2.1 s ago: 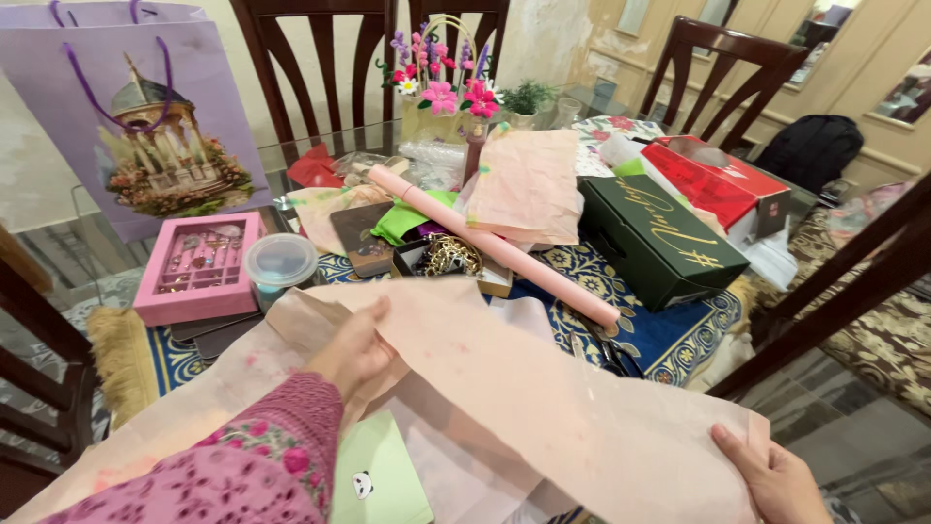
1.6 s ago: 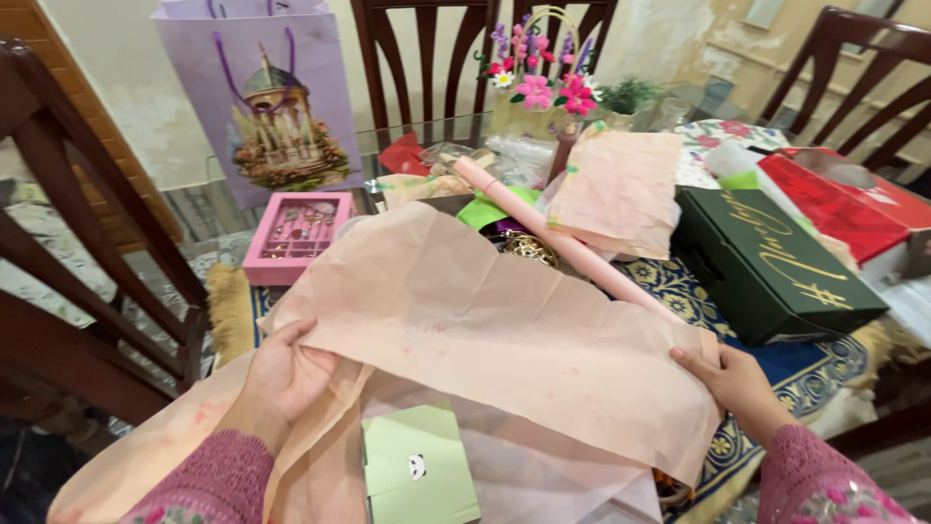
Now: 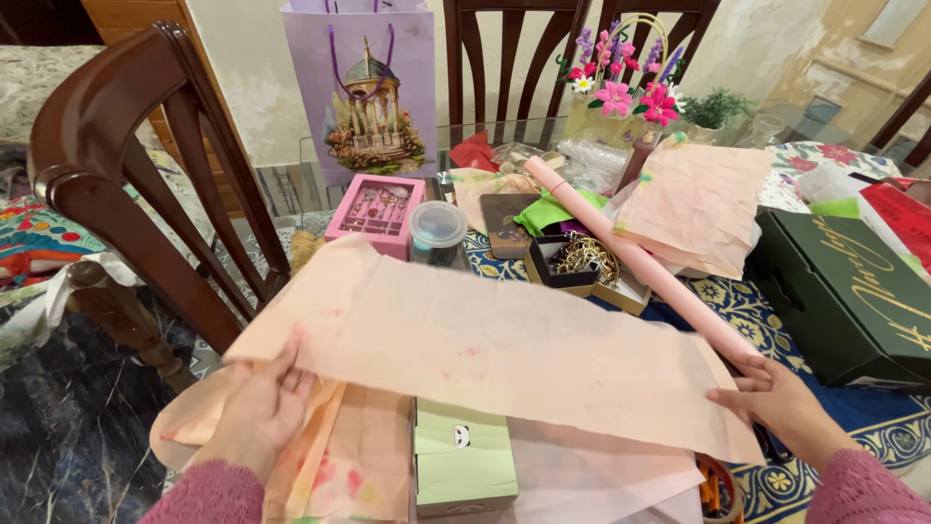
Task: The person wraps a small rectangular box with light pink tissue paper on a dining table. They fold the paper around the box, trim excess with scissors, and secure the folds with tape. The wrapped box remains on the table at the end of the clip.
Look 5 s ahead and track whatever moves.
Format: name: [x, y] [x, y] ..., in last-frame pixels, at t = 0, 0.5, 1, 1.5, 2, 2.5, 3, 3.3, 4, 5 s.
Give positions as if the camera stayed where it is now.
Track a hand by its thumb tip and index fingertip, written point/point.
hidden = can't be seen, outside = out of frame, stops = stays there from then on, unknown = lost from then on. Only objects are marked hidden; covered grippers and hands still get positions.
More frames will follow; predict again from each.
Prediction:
light pink tissue paper sheet: [487, 346] [462, 416] [451, 420] [451, 424] [454, 425] [455, 423] [453, 426] [449, 432] [429, 430] [458, 422]
black-handled scissors: [772, 445] [772, 445] [772, 445] [772, 445] [772, 445] [772, 445] [772, 445] [772, 445] [772, 445] [750, 421]
left hand: [289, 347]/[275, 333] [274, 454]/[262, 426] [451, 478]/[433, 385] [458, 490]/[405, 391] [439, 501]/[399, 394] outside/[399, 450] [328, 436]/[338, 423] [306, 425]/[330, 426] [291, 412]/[309, 405] [422, 470]/[410, 372]
right hand: [716, 393]/[731, 361] [690, 403]/[702, 356] [452, 486]/[456, 419] [480, 486]/[473, 421] [482, 485]/[481, 418] [479, 502]/[480, 430] [479, 499]/[479, 432] [478, 497]/[476, 432] [520, 427]/[543, 395] [744, 438]/[769, 430]

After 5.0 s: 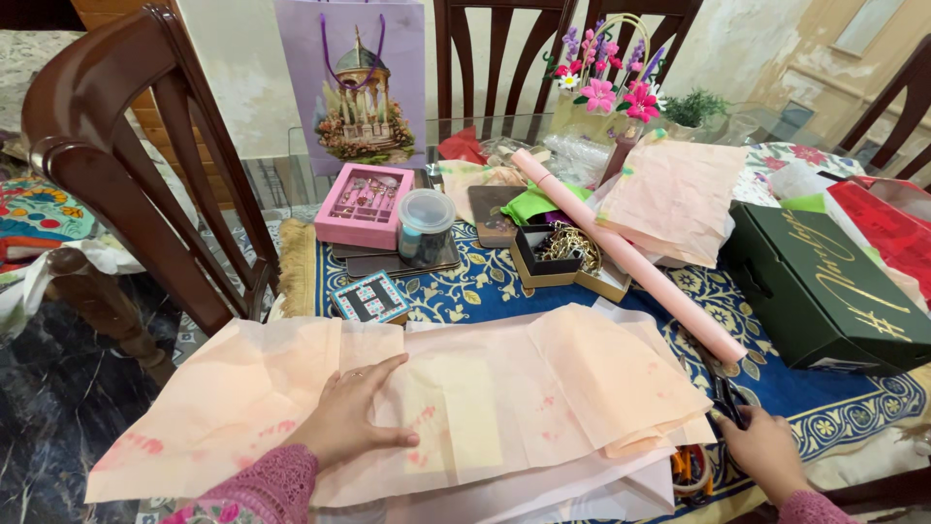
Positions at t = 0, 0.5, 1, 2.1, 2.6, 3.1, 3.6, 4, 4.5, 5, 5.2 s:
light pink tissue paper sheet: [451, 400] [447, 403] [448, 405] [437, 410] [429, 413] [431, 414] [421, 409] [422, 413] [424, 420] [429, 412] [439, 399]
black-handled scissors: [726, 399] [736, 387] outside outside outside outside [466, 508] [470, 507] [471, 449] [479, 420] [476, 402]
left hand: [417, 446]/[404, 355] [430, 494]/[430, 409] [414, 478]/[421, 469] [413, 493]/[430, 483] [410, 504]/[423, 491] [409, 513]/[423, 501] [412, 506]/[422, 494] [415, 501]/[426, 487] [405, 512]/[419, 497] [423, 494]/[427, 481] [422, 471]/[425, 458]
right hand: [721, 417]/[744, 410] [742, 381]/[731, 389] outside outside outside outside [459, 511]/outside [457, 517]/outside [472, 462]/[469, 494] [479, 444]/[481, 459] [467, 427]/[465, 430]

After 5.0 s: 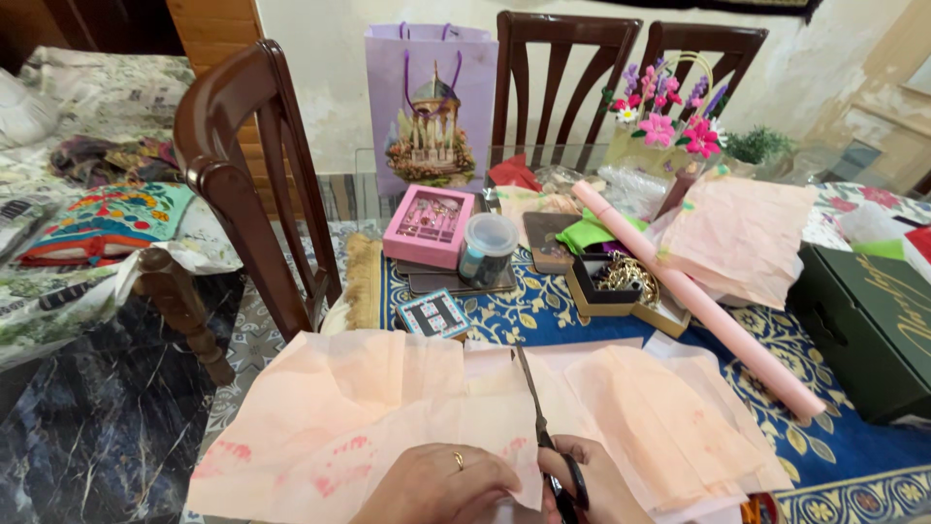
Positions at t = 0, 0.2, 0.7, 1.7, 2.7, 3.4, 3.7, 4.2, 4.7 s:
light pink tissue paper sheet: [495, 422] [503, 411] [629, 403] [629, 403] [629, 403] [632, 363] [635, 392] [604, 441] [584, 446]
crumpled pink tissue paper offcut: hidden hidden [342, 396] [449, 215] [610, 169] [494, 190] stops
small light green box: [502, 434] [502, 434] [502, 434] [502, 434] [502, 434] [513, 415] [513, 435] [508, 457] [507, 447]
black-handled scissors: [544, 437] [540, 418] [784, 399] [786, 462] stops
left hand: [499, 499]/[504, 486] [493, 477]/[498, 464] [289, 372]/[298, 371] [431, 226]/[427, 211] [446, 337]/[447, 326] [494, 428]/[433, 409] [492, 449]/[446, 433] [461, 460]/[461, 447] [498, 447]/[472, 401]
right hand: [540, 461]/[541, 477] [528, 442]/[525, 447] [760, 413]/[763, 408] [744, 370]/[747, 374] [647, 174]/[652, 168] [579, 408]/[572, 385] [576, 479]/[555, 444] [522, 496]/[517, 447] [494, 510]/[514, 449]

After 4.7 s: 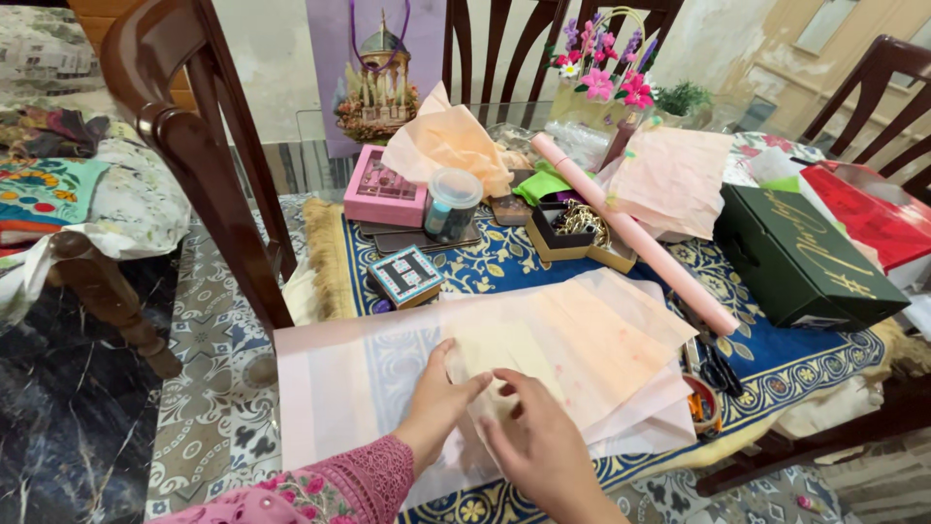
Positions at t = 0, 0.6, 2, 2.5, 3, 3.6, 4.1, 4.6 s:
light pink tissue paper sheet: [575, 349] [584, 343] [579, 345] [565, 354] [585, 350] [575, 340] [565, 332] [583, 320]
small light green box: [498, 371] [501, 369] [513, 369] [509, 369] [516, 363] [512, 365] [523, 344] [556, 330]
left hand: [485, 377]/[454, 342] [487, 360]/[474, 328] [469, 386]/[469, 378] [453, 378]/[399, 349] [509, 390]/[466, 349] [504, 367]/[483, 359] [499, 341]/[470, 331] [547, 312]/[493, 284]
right hand: [493, 425]/[504, 371] [565, 418]/[573, 380] [518, 436]/[529, 370] [541, 425]/[557, 364] [585, 453]/[569, 389] [542, 367]/[547, 389] [567, 357]/[555, 343] [590, 346]/[550, 346]

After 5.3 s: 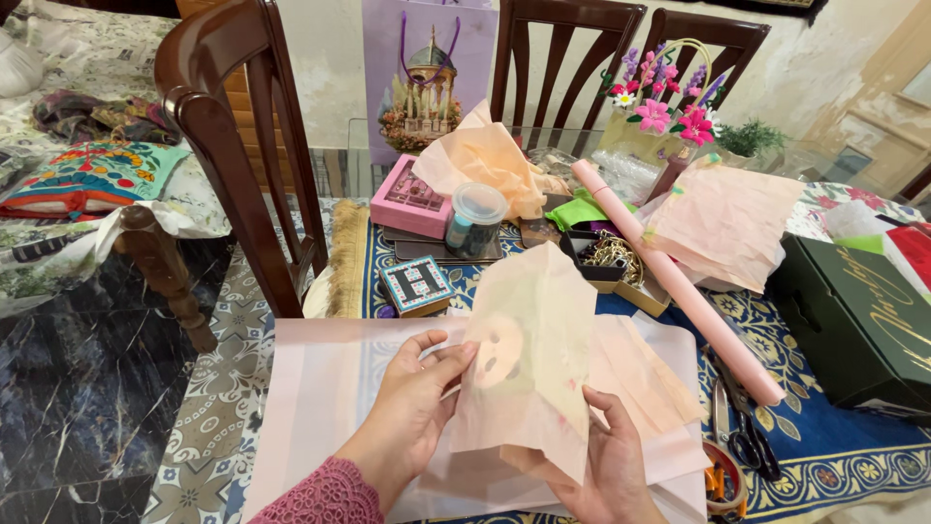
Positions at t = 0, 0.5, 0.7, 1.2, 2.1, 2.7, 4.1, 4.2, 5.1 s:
light pink tissue paper sheet: [538, 364] [530, 366] [533, 368] [533, 358] [526, 359] [502, 363] [486, 348] [463, 338] [352, 308]
small light green box: [535, 357] [528, 359] [533, 365] [533, 355] [528, 348] [496, 352] [478, 353] [452, 327] [357, 261]
left hand: [465, 346]/[450, 335] [458, 362]/[467, 338] [470, 366]/[477, 338] [477, 383]/[462, 326] [491, 337]/[470, 314] [471, 327]/[475, 342] [459, 326]/[446, 315] [432, 305]/[422, 309] [320, 230]/[338, 235]
right hand: [589, 385]/[535, 373] [585, 386]/[540, 382] [588, 387]/[538, 378] [587, 379]/[540, 374] [582, 366]/[544, 356] [550, 367]/[537, 335] [527, 389]/[522, 332] [528, 369]/[517, 331] outside/[342, 467]

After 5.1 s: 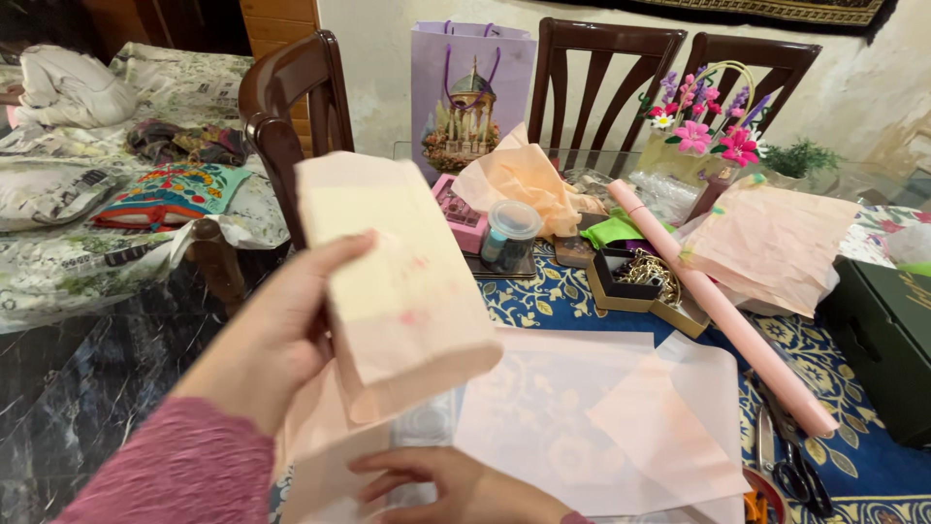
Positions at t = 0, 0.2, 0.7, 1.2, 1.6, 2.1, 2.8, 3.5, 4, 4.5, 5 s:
light pink tissue paper sheet: [390, 313] [337, 386] [404, 369] [410, 382] [442, 408] [458, 426] [482, 443] [482, 434] [483, 407] [481, 397] [468, 392]
small light green box: [396, 269] [417, 330] [539, 402] [548, 415] [577, 423] [579, 425] [575, 414] [571, 405] [590, 412] [579, 410] [575, 405]
left hand: [366, 240]/[380, 246] [422, 302]/[369, 306] [538, 438]/[534, 376] [617, 484]/[587, 413] [498, 428]/[478, 369] [446, 445]/[414, 387] [502, 375]/[493, 365] [522, 372]/[518, 347] [587, 447]/[582, 375] [575, 445]/[585, 376] [581, 448]/[602, 404]
right hand: [394, 518]/[376, 465] [524, 428]/[524, 447] [601, 400]/[563, 424] [603, 416]/[587, 428] [612, 389]/[601, 401] [627, 404]/[637, 392] [554, 459]/[622, 381] [546, 442]/[614, 372] [616, 476]/[679, 408] [594, 485]/[647, 406] [609, 452]/[625, 385]

